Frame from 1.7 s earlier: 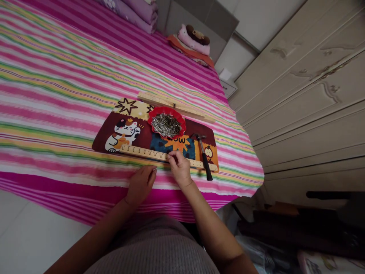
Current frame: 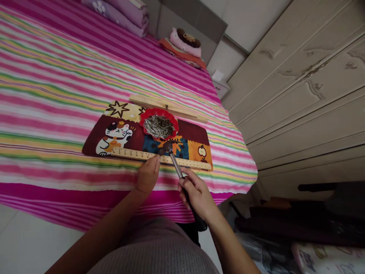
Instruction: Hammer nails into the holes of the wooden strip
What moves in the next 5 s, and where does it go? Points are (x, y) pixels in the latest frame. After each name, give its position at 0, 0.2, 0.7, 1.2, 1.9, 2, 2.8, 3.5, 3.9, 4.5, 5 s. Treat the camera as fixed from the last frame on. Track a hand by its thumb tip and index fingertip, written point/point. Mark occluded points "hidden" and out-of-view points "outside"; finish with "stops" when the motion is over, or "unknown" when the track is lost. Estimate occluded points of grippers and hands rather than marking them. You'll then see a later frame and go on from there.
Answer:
claw hammer with black handle: (182, 181) (182, 183) (184, 184) (194, 164) (197, 151) stops
small metal nail: hidden hidden hidden hidden hidden hidden hidden (174, 153) (167, 156) (165, 157) (165, 157)
left hand: (158, 160)/(160, 157) (158, 160)/(160, 158) (158, 160)/(160, 158) (159, 162)/(160, 157) (148, 178)/(151, 174) (148, 178)/(151, 174) (149, 179)/(152, 175) (150, 179)/(152, 176) (150, 179)/(152, 175) (153, 174)/(155, 171) (163, 162)/(164, 159)
right hand: (182, 179)/(176, 169) (180, 182)/(175, 170) (180, 187)/(176, 171) (192, 165)/(191, 155) (187, 149)/(186, 145) (182, 145)/(180, 143) (161, 130)/(159, 132) (176, 150)/(176, 151) (170, 156)/(169, 158) (167, 158)/(164, 159) (167, 157)/(164, 159)

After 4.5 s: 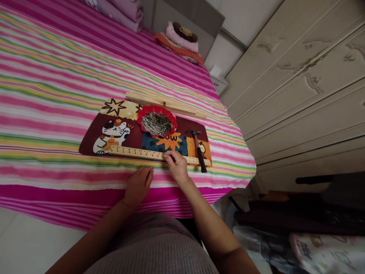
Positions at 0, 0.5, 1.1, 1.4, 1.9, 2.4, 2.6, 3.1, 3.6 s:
claw hammer with black handle: (198, 149) (198, 149) (198, 149) (200, 149) (191, 178) (185, 182) (184, 182) (199, 154) (200, 148)
left hand: (153, 171)/(155, 168) (162, 159)/(163, 156) (163, 158)/(161, 161) (163, 158)/(161, 162) (163, 158)/(161, 162) (162, 158)/(161, 162) (162, 158)/(161, 163) (162, 158)/(161, 162) (162, 160)/(163, 157)
right hand: (166, 155)/(163, 156) (166, 154)/(163, 156) (181, 151)/(180, 147) (199, 151)/(198, 147) (191, 180)/(186, 167) (185, 187)/(181, 169) (183, 188)/(179, 170) (198, 158)/(198, 147) (197, 152)/(197, 145)

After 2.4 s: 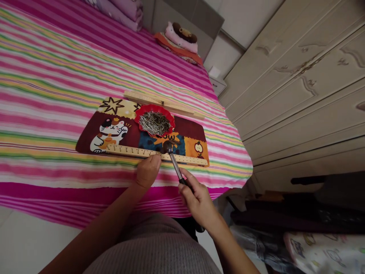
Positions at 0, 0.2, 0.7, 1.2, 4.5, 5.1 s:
claw hammer with black handle: (182, 181) (181, 181) (197, 153) (198, 148) (195, 147) (195, 147)
left hand: (159, 157)/(159, 162) (159, 157)/(159, 162) (160, 157)/(159, 161) (160, 159)/(160, 156) (108, 151)/(94, 142) (108, 151)/(94, 141)
right hand: (181, 185)/(178, 169) (180, 186)/(176, 169) (195, 157)/(195, 147) (194, 152)/(195, 145) (202, 161)/(200, 158) (201, 161)/(199, 159)

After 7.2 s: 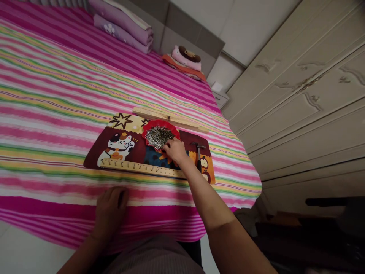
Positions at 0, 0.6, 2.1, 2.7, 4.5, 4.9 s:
claw hammer with black handle: (199, 160) (199, 160) (199, 160) (199, 160) (209, 166) (187, 198)
left hand: (126, 191)/(126, 191) (126, 192)/(126, 192) (154, 184)/(155, 182) (161, 176)/(162, 171) (162, 173)/(162, 173) (162, 173)/(162, 172)
right hand: (165, 145)/(166, 146) (164, 145)/(164, 146) (165, 169)/(162, 172) (165, 171)/(161, 173) (206, 170)/(206, 165) (185, 200)/(181, 188)

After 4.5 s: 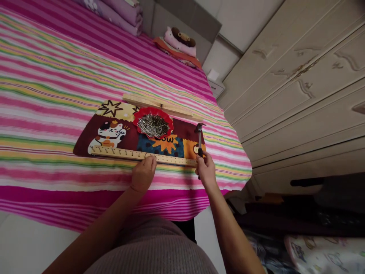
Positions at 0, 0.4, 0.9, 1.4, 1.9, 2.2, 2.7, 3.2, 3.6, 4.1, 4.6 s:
claw hammer with black handle: (200, 151) (178, 180) (177, 181) (187, 170) (195, 149) stops
small metal nail: hidden hidden hidden hidden hidden hidden hidden hidden (163, 138) (163, 155) (159, 157)
left hand: (155, 159)/(155, 159) (155, 159)/(155, 159) (154, 159)/(155, 159) (154, 159)/(155, 159) (147, 180)/(150, 174) (148, 181)/(151, 177) (148, 181)/(151, 179) (148, 182)/(152, 179) (148, 182)/(152, 179) (148, 182)/(151, 178) (149, 175)/(152, 172)
right hand: (198, 155)/(198, 151) (176, 182)/(172, 171) (176, 184)/(173, 171) (185, 174)/(182, 163) (196, 151)/(195, 144) (189, 151)/(189, 146) (157, 132)/(157, 134) (157, 132)/(155, 133) (164, 137)/(163, 140) (165, 156)/(165, 158) (162, 157)/(159, 160)

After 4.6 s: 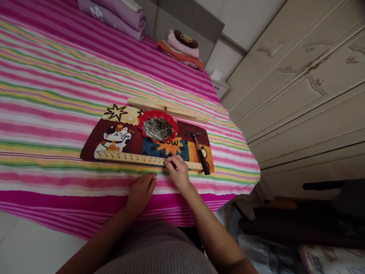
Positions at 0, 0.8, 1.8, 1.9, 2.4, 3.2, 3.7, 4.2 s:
claw hammer with black handle: (200, 151) (200, 151) (200, 150) (201, 153) (192, 191) (196, 178) (198, 152) (202, 154)
left hand: (155, 179)/(158, 176) (163, 165)/(163, 163) (164, 164)/(163, 167) (164, 164)/(163, 167) (163, 164)/(162, 167) (163, 164)/(163, 165) (152, 180)/(154, 176) (152, 181)/(154, 177)
right hand: (167, 161)/(165, 164) (167, 162)/(164, 164) (200, 152)/(197, 150) (200, 155)/(196, 152) (189, 191)/(183, 179) (194, 179)/(190, 165) (199, 155)/(197, 149) (203, 175)/(200, 169)

